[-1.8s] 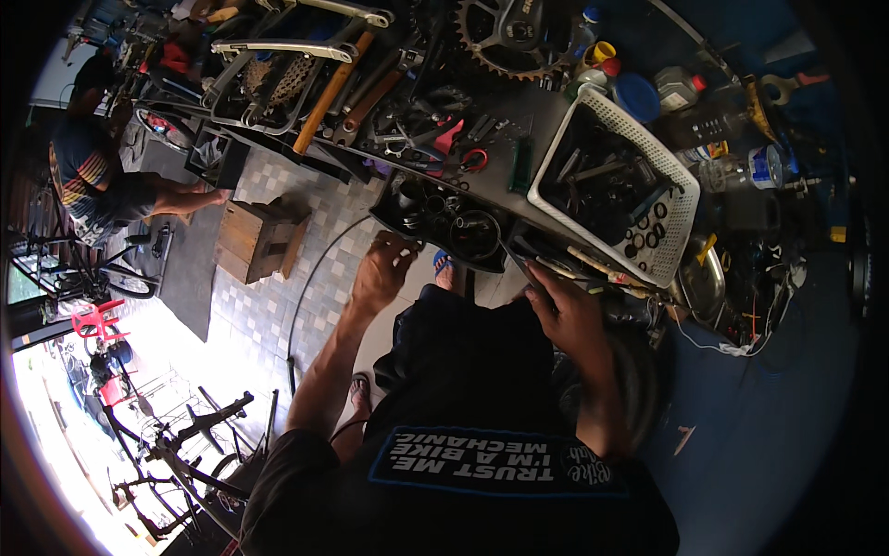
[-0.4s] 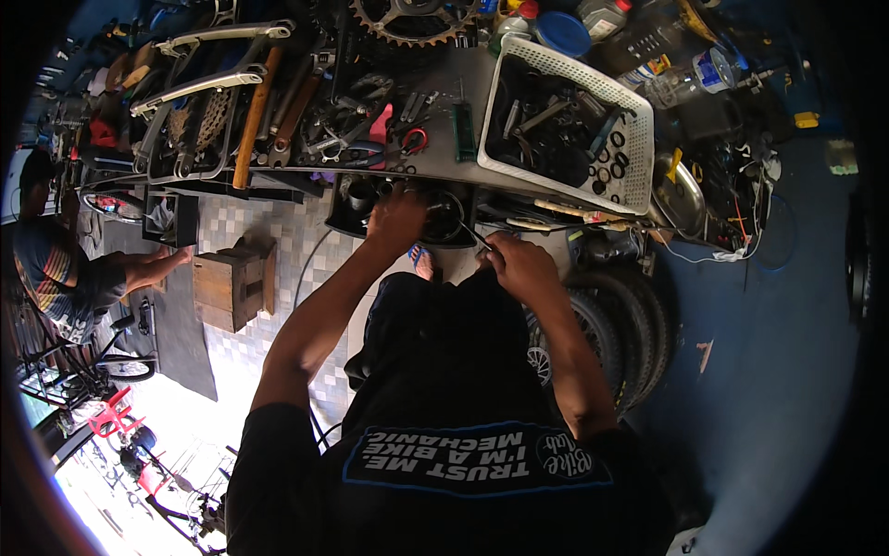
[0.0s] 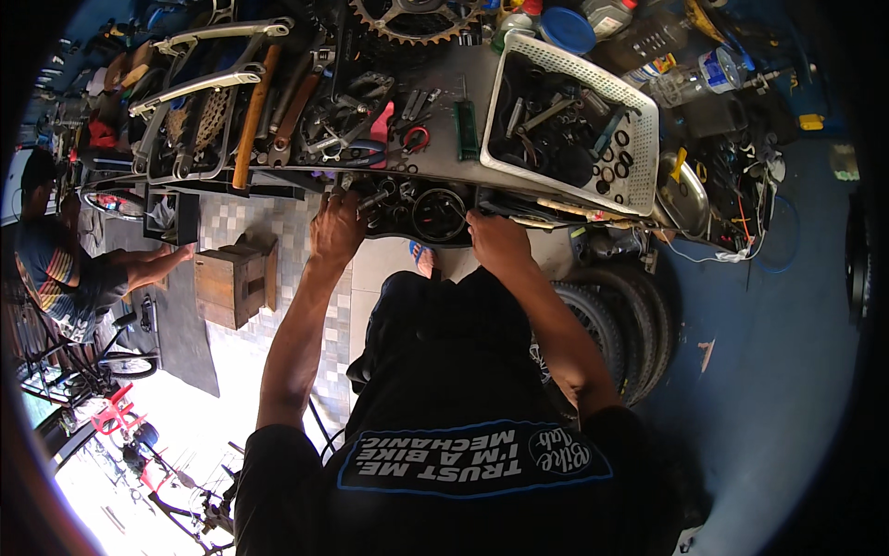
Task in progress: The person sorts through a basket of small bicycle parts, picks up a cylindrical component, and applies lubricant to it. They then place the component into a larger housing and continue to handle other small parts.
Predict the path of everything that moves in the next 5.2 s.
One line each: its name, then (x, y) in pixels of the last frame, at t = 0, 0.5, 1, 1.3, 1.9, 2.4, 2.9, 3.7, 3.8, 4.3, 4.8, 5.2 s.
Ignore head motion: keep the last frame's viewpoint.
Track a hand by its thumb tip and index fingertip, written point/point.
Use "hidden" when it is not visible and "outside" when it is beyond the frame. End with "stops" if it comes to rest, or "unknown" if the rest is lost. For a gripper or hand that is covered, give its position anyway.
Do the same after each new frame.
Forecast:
thin metal pick tool: (460, 213) (464, 221) (461, 222) (471, 226) (450, 217) (473, 225) (454, 231) (455, 226) (455, 225) (456, 222) (462, 216) (467, 211)
left hand: (358, 214)/(356, 198) (410, 224)/(415, 214) (419, 221)/(418, 219) (414, 226)/(416, 219) (391, 240)/(388, 234) (390, 249)/(387, 242) (397, 255)/(394, 244) (409, 258)/(406, 251) (409, 259)/(405, 251) (398, 257)/(395, 248) (402, 260)/(398, 252) (397, 265)/(395, 259)
right hand: (472, 230)/(473, 221) (476, 236)/(477, 228) (474, 240)/(471, 223) (482, 243)/(482, 230) (464, 230)/(463, 223) (485, 232)/(482, 223) (467, 239)/(466, 236) (476, 222)/(475, 225) (469, 219)/(468, 224) (472, 227)/(467, 219) (462, 221)/(463, 223) (485, 217)/(482, 215)

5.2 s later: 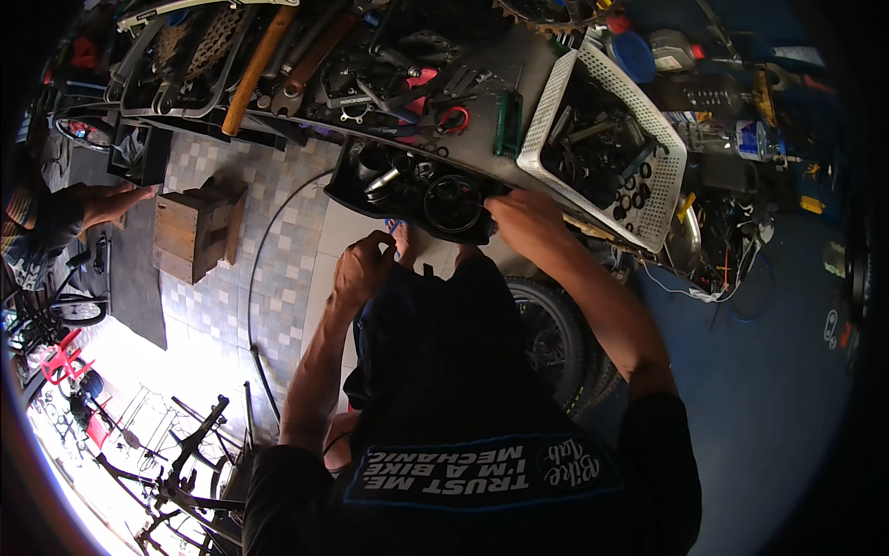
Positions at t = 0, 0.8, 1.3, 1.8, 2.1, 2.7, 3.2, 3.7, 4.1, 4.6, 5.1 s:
thin metal pick tool: (481, 206) hidden hidden hidden (463, 224) (440, 219) (439, 220) (438, 220) (479, 215) (487, 215) (489, 215)
left hand: (391, 247)/(389, 239) (400, 242)/(398, 234) (401, 242)/(400, 233) (394, 247)/(391, 239) (388, 237)/(383, 225) (373, 194)/(360, 168) (358, 203)/(349, 183) (384, 187)/(387, 178) (395, 181)/(396, 170) (394, 179)/(401, 176) (362, 165)/(358, 172)
right hand: (499, 217)/(495, 213) (481, 235)/(478, 227) (468, 224)/(462, 216) (478, 241)/(483, 231) (476, 231)/(478, 229) (461, 237)/(455, 223) (435, 228)/(431, 206) (457, 249)/(451, 223) (496, 248)/(491, 223) (507, 249)/(500, 223) (512, 251)/(504, 226)

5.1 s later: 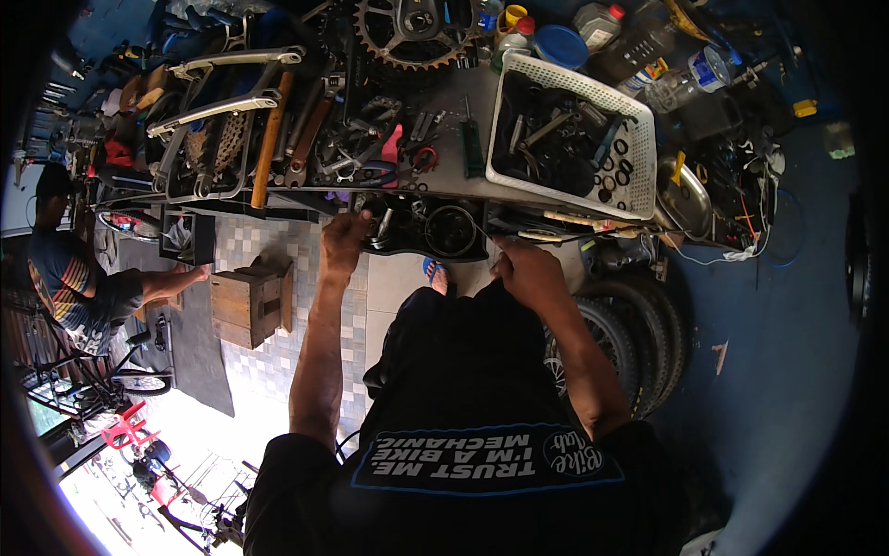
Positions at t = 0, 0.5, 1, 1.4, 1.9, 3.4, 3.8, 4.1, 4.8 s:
thin metal pick tool: (482, 232) (484, 235) (492, 232) (491, 234) (517, 256) hidden hidden hidden hidden
small cylindrical metal part: hidden hidden hidden hidden (414, 257) (421, 307) (557, 269) hidden hidden
left hand: (367, 216)/(368, 223) (391, 233)/(392, 222) (442, 243)/(446, 235) (435, 244)/(431, 233) (404, 236)/(416, 237) (425, 303)/(427, 295) (563, 270)/(562, 278) (680, 228)/(678, 220) (667, 193)/(666, 186)
right hand: (510, 258)/(499, 239) (509, 258)/(501, 242) (513, 259)/(506, 241) (510, 264)/(505, 245) (527, 274)/(524, 254) (432, 251)/(426, 228) (603, 241)/(613, 236) (708, 217)/(712, 204) (706, 219)/(710, 212)

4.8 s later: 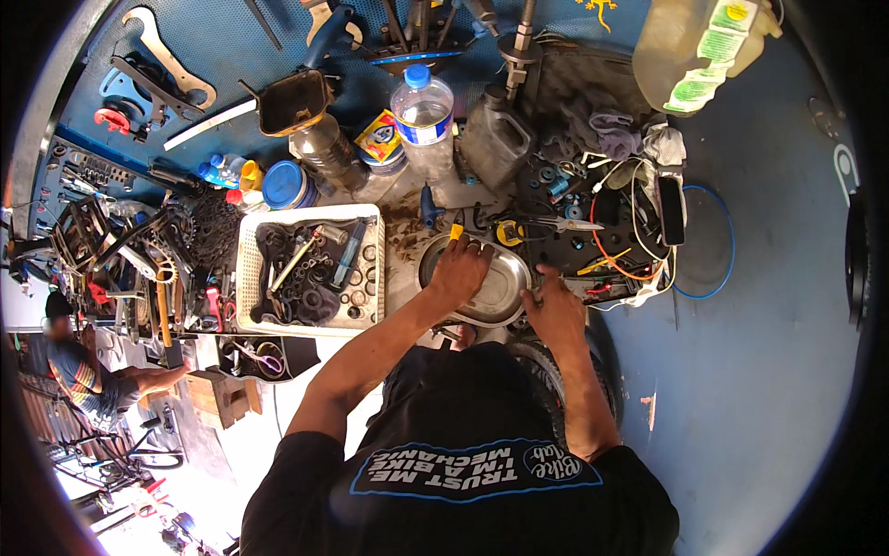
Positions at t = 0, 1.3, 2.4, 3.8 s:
yellow-handled brush: (456, 235) (470, 264) (475, 276) (472, 267)
small cylindrical metal part: hidden (431, 288) (427, 271) (433, 268)
left hand: (479, 267)/(482, 257) (427, 277)/(428, 271) (430, 270)/(428, 260) (435, 271)/(436, 255)
right hand: (527, 289)/(541, 274) (455, 258)/(460, 249) (466, 265)/(474, 268) (459, 255)/(468, 259)

